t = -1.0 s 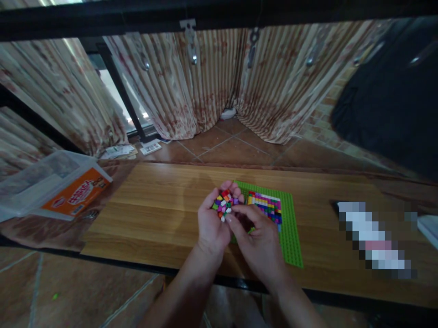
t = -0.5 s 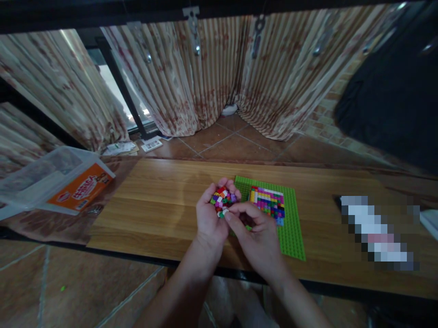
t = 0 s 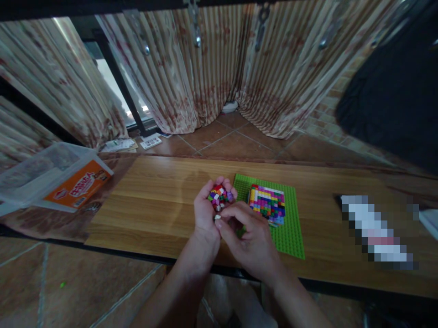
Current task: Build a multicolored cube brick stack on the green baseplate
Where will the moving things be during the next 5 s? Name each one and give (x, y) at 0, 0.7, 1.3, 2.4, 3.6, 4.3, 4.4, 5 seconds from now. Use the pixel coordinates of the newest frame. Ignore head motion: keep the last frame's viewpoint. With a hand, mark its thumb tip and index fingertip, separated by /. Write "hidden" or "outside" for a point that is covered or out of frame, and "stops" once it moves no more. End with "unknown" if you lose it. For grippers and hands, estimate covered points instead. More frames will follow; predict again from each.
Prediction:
small white brick: (218, 217) (218, 218) (217, 218) (233, 216) (280, 217) hidden hidden hidden
right hand: (222, 221)/(219, 225) (218, 223)/(214, 223) (220, 221)/(216, 227) (235, 218)/(232, 216) (284, 219)/(278, 218) (286, 214)/(284, 207) stops

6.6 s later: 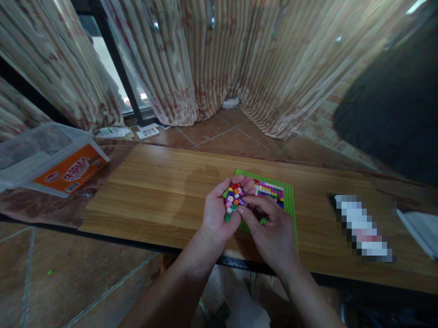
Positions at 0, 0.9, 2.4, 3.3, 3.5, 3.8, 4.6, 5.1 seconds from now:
handful of small multicolored bricks: (233, 198) (222, 194) (223, 194) (232, 199) (232, 197) (231, 196) (223, 195) (223, 195)
small purple brick: (242, 202) (282, 213) (279, 214) hidden hidden hidden hidden hidden
small dark green brick: (228, 218) (218, 212) (218, 211) (227, 216) (226, 216) (225, 214) (290, 211) (285, 212)
left hand: (231, 180)/(241, 180) (217, 178)/(223, 177) (219, 178)/(223, 178) (228, 180)/(236, 182) (227, 180)/(236, 183) (228, 181)/(237, 184) (221, 180)/(227, 180) (221, 179)/(227, 181)
right hand: (241, 208)/(241, 202) (285, 214)/(285, 214) (279, 214)/(282, 217) (247, 218)/(242, 218) (231, 222)/(223, 216) (228, 218)/(222, 219) (291, 212)/(290, 211) (288, 214)/(283, 212)

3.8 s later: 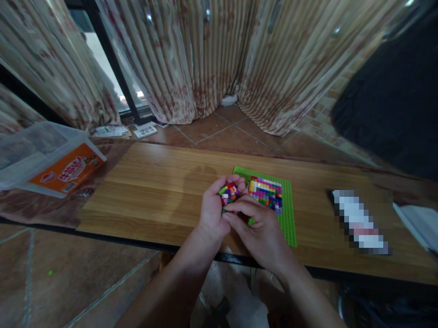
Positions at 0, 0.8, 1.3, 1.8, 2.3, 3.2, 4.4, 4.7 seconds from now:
small dark green brick: (224, 211) (288, 207) (283, 208) (281, 207) (281, 206) (280, 204) hidden hidden
left hand: (226, 178)/(235, 181) (220, 177)/(225, 177) (219, 176)/(225, 178) (219, 176)/(224, 177) (219, 176)/(225, 177) (226, 177)/(231, 179) (229, 179)/(235, 181) (232, 178)/(242, 178)
right hand: (227, 215)/(220, 215) (289, 208)/(288, 207) (286, 210)/(282, 208) (279, 208)/(280, 207) (280, 206)/(280, 205) (280, 205)/(279, 204) (280, 206)/(281, 205) (293, 189)/(294, 191)

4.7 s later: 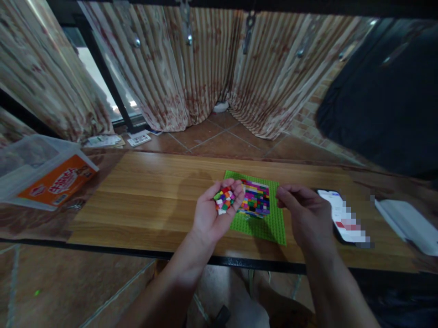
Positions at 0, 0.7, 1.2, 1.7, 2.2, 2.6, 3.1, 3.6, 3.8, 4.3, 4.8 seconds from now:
handful of small multicolored bricks: (224, 200) (219, 201) (215, 199) (210, 197) (218, 201) (220, 206) (211, 199) stops
small orange brick: hidden hidden (230, 198) (236, 196) (242, 195) (242, 197) (242, 199) (245, 203) (246, 202) hidden hidden
left hand: (221, 183)/(230, 183) (218, 185)/(228, 183) (212, 184)/(220, 183) (206, 182)/(212, 182) (215, 185)/(221, 186) (219, 187)/(225, 188) (209, 185)/(212, 184) stops
right hand: (277, 190)/(278, 192) (224, 207)/(219, 202) (235, 194)/(231, 197) (269, 183)/(267, 184) (245, 197)/(243, 196) (224, 209)/(217, 199) (243, 202)/(246, 202) (250, 206)/(245, 208) (250, 207)/(248, 203) (252, 209)/(247, 211) (251, 206)/(247, 203)

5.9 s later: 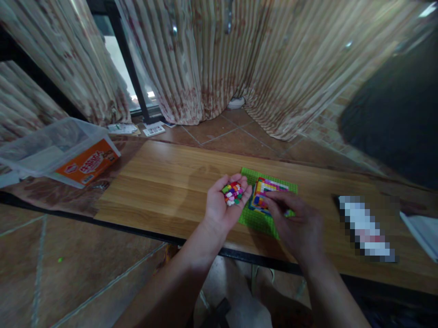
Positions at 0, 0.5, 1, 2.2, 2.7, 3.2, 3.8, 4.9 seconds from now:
handful of small multicolored bricks: (233, 193) (240, 198) (243, 199) hidden (249, 202) (248, 202) (234, 193) (239, 195)
small red brick: hidden (244, 189) (251, 193) (266, 194) (263, 196) (264, 197) (282, 204) hidden
small red brick: hidden (242, 186) (248, 190) (263, 193) (260, 194) (259, 195) hidden hidden
left hand: (230, 177)/(236, 177) (241, 180)/(249, 180) (245, 184)/(257, 178) (263, 191)/(260, 201) (263, 198)/(268, 202) (261, 197)/(265, 201) (254, 188)/(252, 193) (257, 191)/(256, 198)
right hand: (267, 200)/(263, 198) (250, 202)/(245, 192) (253, 197)/(248, 190) (271, 191)/(265, 190) (268, 195)/(261, 194) (273, 196)/(264, 195) (286, 208)/(280, 207) (274, 204)/(268, 210)

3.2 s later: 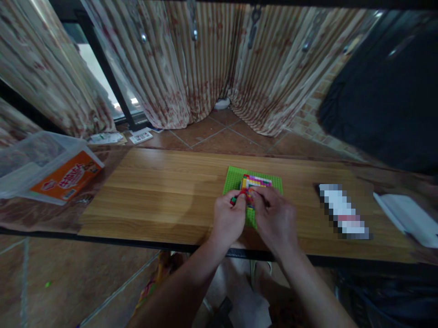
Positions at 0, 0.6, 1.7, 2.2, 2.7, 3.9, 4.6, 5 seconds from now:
handful of small multicolored bricks: (234, 200) (220, 192) (225, 194) (231, 196) (238, 201) hidden hidden (227, 201)
small red brick: (248, 193) (266, 198) hidden hidden hidden hidden hidden hidden
small red brick: (244, 192) hidden hidden (248, 193) (256, 196) (265, 200) hidden hidden
left hand: (246, 194)/(250, 197) (238, 185)/(237, 191) (241, 189)/(241, 195) (249, 192)/(247, 197) (260, 198)/(261, 204) (242, 190)/(246, 194) (241, 190)/(244, 193) (234, 185)/(238, 189)
right hand: (255, 192)/(248, 192) (270, 201)/(265, 202) (258, 199)/(254, 205) (268, 194)/(263, 193) (262, 198)/(257, 199) (263, 202)/(265, 200) (268, 198)/(271, 184) (251, 202)/(257, 179)

